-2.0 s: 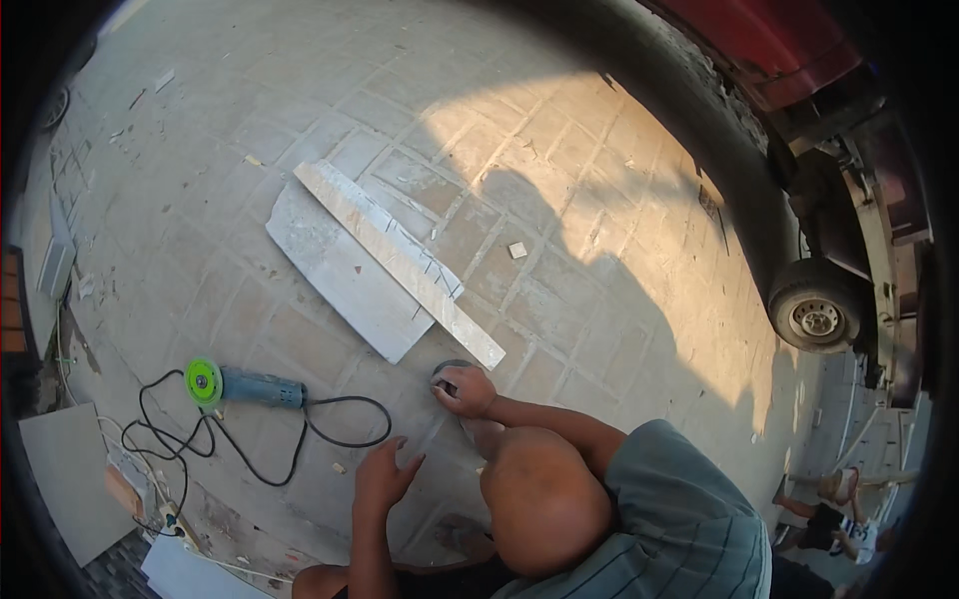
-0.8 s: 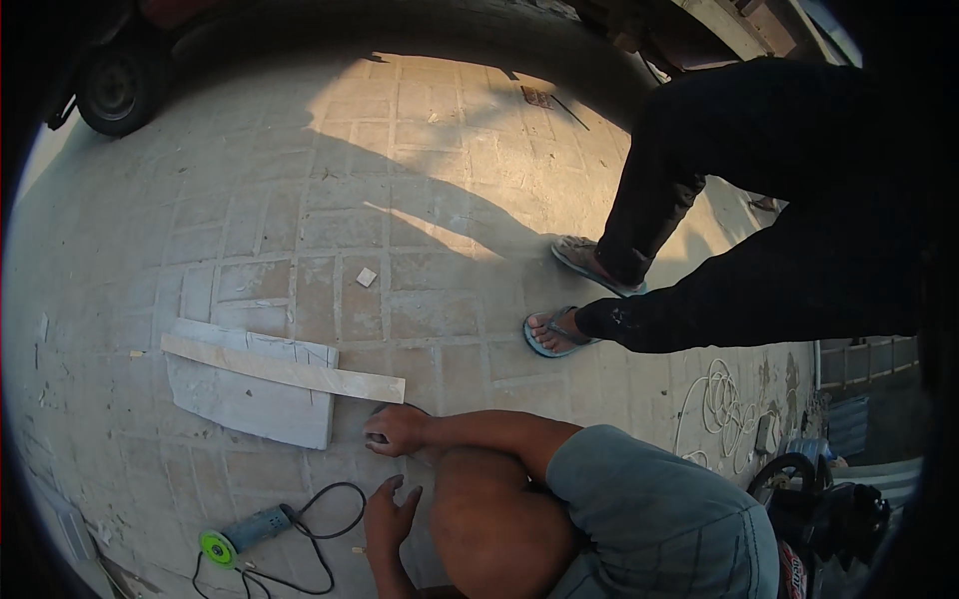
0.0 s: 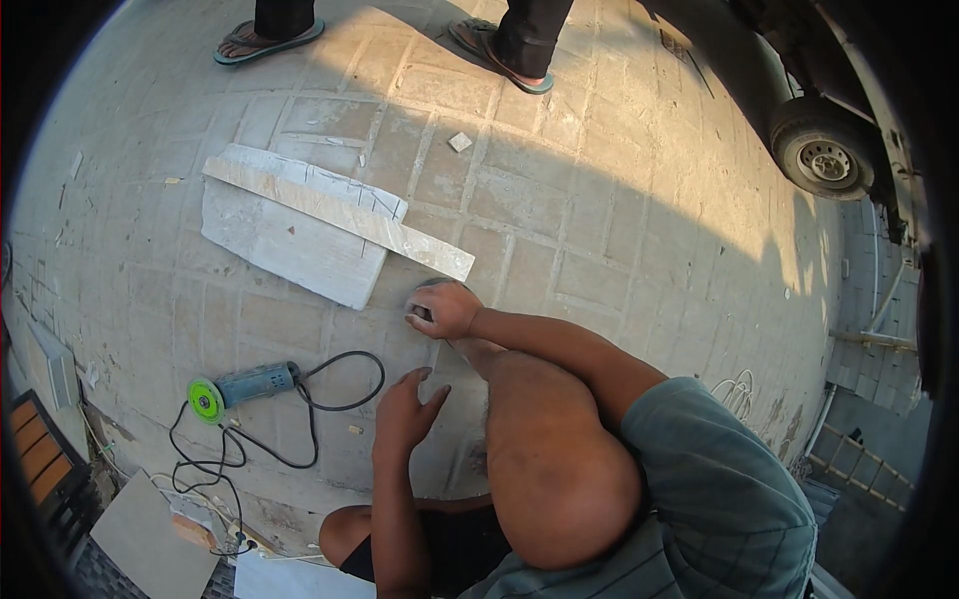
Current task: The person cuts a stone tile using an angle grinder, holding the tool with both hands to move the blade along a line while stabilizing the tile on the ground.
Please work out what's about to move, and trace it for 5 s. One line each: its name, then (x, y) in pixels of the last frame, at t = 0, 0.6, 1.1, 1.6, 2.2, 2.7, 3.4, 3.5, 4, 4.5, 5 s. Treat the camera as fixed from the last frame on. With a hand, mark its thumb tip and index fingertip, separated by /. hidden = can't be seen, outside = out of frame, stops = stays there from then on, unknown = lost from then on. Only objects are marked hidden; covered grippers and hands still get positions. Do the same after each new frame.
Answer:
left hand: (446, 389)/(427, 373) (444, 388)/(423, 370) (442, 389)/(422, 371) (446, 382)/(425, 368) (444, 370)/(425, 358) (440, 369)/(421, 355) (438, 365)/(418, 358) (439, 367)/(417, 363) (431, 369)/(415, 370) (428, 371)/(414, 372) (430, 393)/(409, 385)
right hand: (412, 320)/(416, 311) (413, 320)/(416, 310) (412, 322)/(415, 312) (416, 315)/(420, 305) (421, 310)/(426, 303) (420, 311)/(425, 303) (422, 301)/(426, 296) (421, 300)/(425, 296) (418, 296)/(422, 290) (421, 287)/(426, 279) (417, 309)/(417, 303)

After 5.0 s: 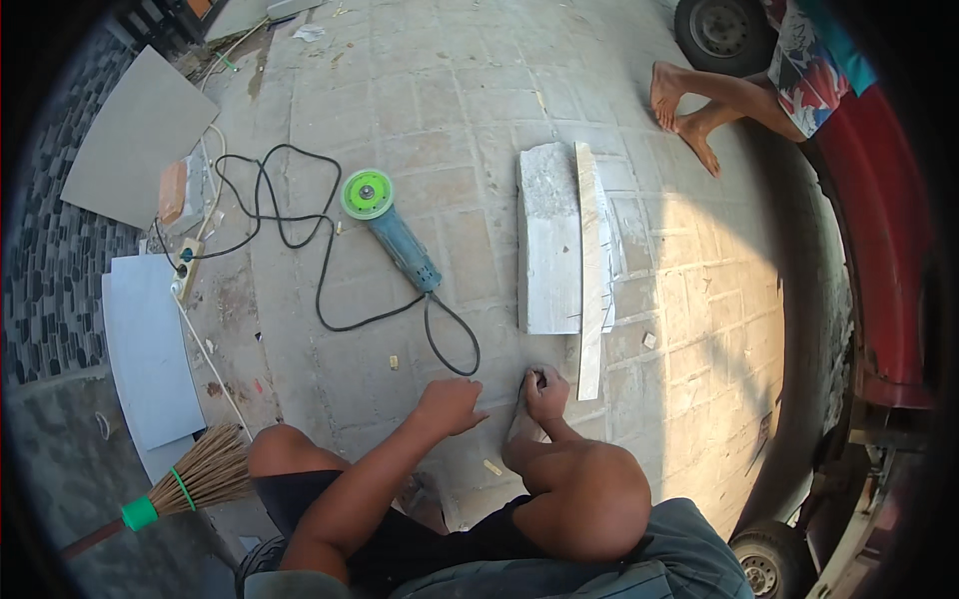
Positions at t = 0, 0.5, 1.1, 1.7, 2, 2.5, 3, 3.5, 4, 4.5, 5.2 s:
blue angle grinder with green disc: (394, 234) (394, 234) (394, 234) (394, 234) (394, 234) (394, 234) (394, 234) (398, 225) (413, 256) (511, 306) (568, 298)
left hand: (485, 417)/(474, 395) (483, 419)/(475, 394) (483, 416)/(474, 392) (486, 416)/(477, 393) (487, 408)/(477, 386) (487, 394)/(476, 374) (462, 300)/(438, 286) (434, 242)/(379, 249) (433, 288)/(414, 279) (526, 343)/(505, 314) (561, 315)/(548, 304)
right hand: (530, 371)/(532, 369) (533, 374)/(537, 373) (534, 373)/(538, 372) (536, 373)/(538, 372) (536, 374)/(539, 372) (536, 375)/(539, 372) (537, 376)/(539, 374) (537, 377)/(540, 375) (519, 383)/(528, 376) (505, 392)/(531, 326) (538, 362)/(557, 317)

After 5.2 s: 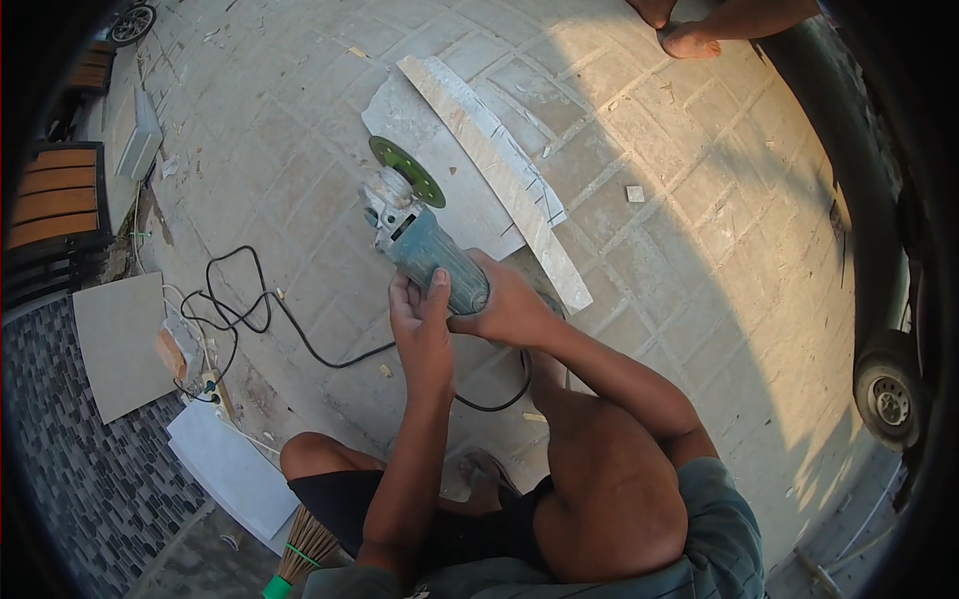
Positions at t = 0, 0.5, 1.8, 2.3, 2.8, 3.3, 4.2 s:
blue angle grinder with green disc: (420, 247) (506, 155) (573, 191) (502, 141) (577, 185) (588, 194) (521, 158)
long narrow beige tile strip: (502, 175) (502, 175) (502, 175) (472, 142) (495, 168) (520, 203) (503, 203)
left hand: (423, 271)/(423, 259) (520, 312)/(504, 256) (509, 223)/(468, 160) (483, 203)/(474, 159) (500, 205)/(524, 187) (530, 238)/(527, 197) (517, 239)/(494, 172)
right hand: (453, 323)/(455, 259) (501, 218)/(488, 182) (554, 253)/(577, 220) (498, 207)/(527, 167) (559, 249)/(587, 208) (569, 260)/(597, 215) (517, 221)/(545, 179)

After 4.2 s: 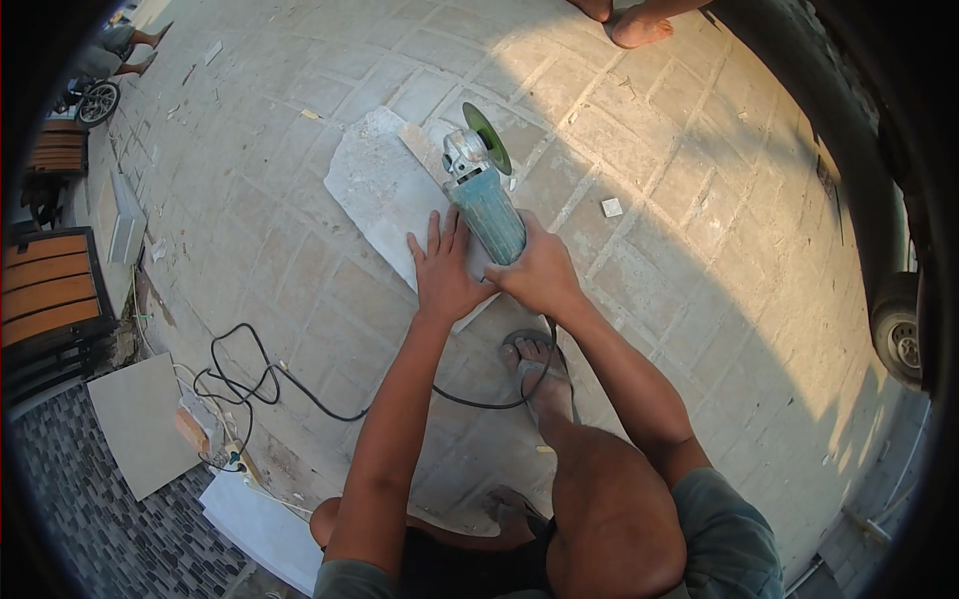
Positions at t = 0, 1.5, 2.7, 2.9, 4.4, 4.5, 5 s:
blue angle grinder with green disc: (484, 204) (398, 150) stops
long narrow beige tile strip: (479, 247) (496, 222) (494, 223) (494, 224) (527, 211) stops
right hand: (492, 270)/(515, 218) (417, 200)/(434, 174) stops

